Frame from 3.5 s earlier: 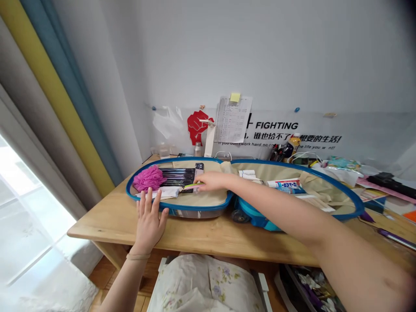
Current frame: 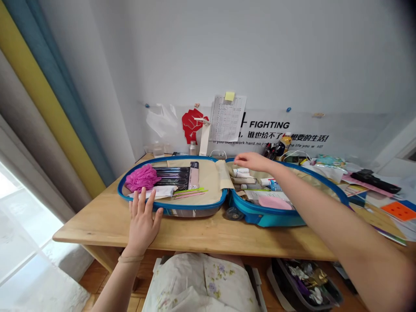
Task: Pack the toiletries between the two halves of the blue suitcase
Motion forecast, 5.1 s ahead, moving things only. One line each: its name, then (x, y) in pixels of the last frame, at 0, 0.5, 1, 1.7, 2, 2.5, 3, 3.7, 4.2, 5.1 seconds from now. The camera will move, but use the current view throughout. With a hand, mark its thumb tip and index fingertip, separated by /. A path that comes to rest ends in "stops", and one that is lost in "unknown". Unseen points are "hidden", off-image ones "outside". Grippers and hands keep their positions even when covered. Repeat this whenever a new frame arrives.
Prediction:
lime green toothbrush: hidden (254, 191) (253, 190) (229, 159) (190, 191) (191, 197) (188, 199) (198, 195) stops
pink oval case: (275, 203) (275, 203) (275, 203) (275, 203) hidden hidden hidden hidden (272, 202) (204, 184)
right hand: (229, 162)/(227, 166) (259, 194)/(263, 191) (259, 195)/(266, 191) (231, 152)/(227, 153) (201, 184)/(195, 185) (207, 197)/(196, 197) (204, 197)/(196, 199) (203, 186)/(196, 188) (280, 210)/(260, 197) (208, 194)/(199, 181)

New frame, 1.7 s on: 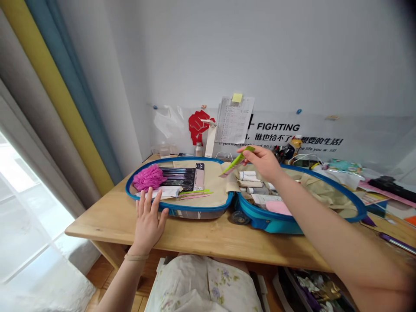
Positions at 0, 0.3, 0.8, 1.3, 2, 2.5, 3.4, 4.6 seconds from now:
lime green toothbrush: (236, 161) (195, 192) (196, 198) (193, 200) (203, 197) stops
pink oval case: (279, 208) hidden hidden hidden hidden (280, 207) (209, 185) (187, 200)
right hand: (238, 154)/(234, 155) (207, 185)/(200, 187) (212, 199)/(201, 198) (209, 199)/(200, 200) (208, 187)/(201, 189) (288, 216)/(267, 201) (214, 196)/(204, 182) (178, 205)/(171, 201)

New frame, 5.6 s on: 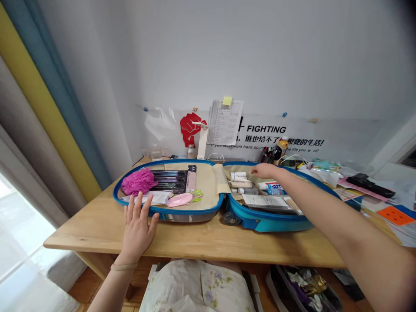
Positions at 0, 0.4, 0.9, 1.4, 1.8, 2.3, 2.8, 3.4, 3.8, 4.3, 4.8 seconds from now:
large toothpaste tube: (270, 185) (267, 184) (264, 183) (229, 147) (153, 187) (156, 188) (158, 188) (164, 188) stops

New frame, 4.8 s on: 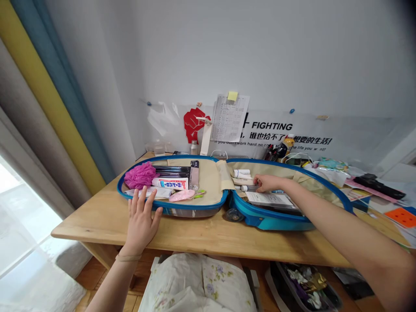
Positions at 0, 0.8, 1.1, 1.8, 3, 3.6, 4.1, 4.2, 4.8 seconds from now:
small clear bottle with white cap: (250, 188) (252, 187) (225, 161) (158, 187) stops
small white tube: (242, 172) (242, 172) (242, 172) (242, 172) (243, 172) (233, 155) (181, 187) stops
right hand: (255, 193)/(253, 185) (258, 190)/(256, 186) (230, 163)/(227, 160) (164, 187)/(163, 186) (245, 175)/(242, 170) (233, 160)/(233, 161) (186, 190)/(188, 188) (186, 191)/(186, 187) (207, 157)/(207, 160)

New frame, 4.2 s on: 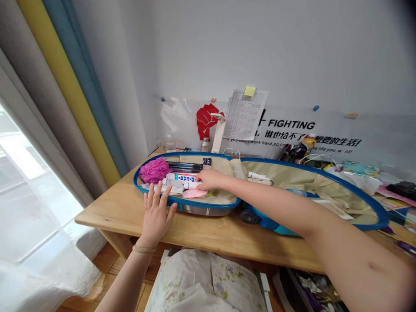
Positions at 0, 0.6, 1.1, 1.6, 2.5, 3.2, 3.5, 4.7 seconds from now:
small beige tube: (260, 182) (260, 182) (260, 182) (256, 182) (203, 161) (188, 164) (185, 165) (177, 172)
right hand: (199, 188)/(199, 184) (222, 155)/(221, 158) (260, 184)/(258, 179) (261, 187)/(257, 183) (200, 165)/(204, 166) (188, 170)/(190, 168) unknown

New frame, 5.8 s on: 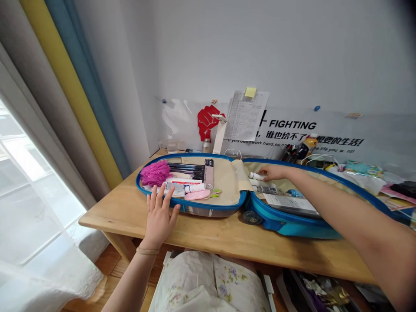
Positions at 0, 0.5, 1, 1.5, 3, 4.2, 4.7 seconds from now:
small white tube: (259, 177) (262, 171) (197, 163) (180, 171) stops
small cream tube: (259, 181) (259, 181) (259, 181) (259, 181) (259, 178) (183, 165) (182, 168)
right hand: (264, 180)/(259, 177) (261, 171)/(258, 174) (197, 163)/(199, 163) (181, 173)/(182, 168) (263, 180)/(259, 177) (185, 166)/(188, 164) (200, 155)/(202, 153)

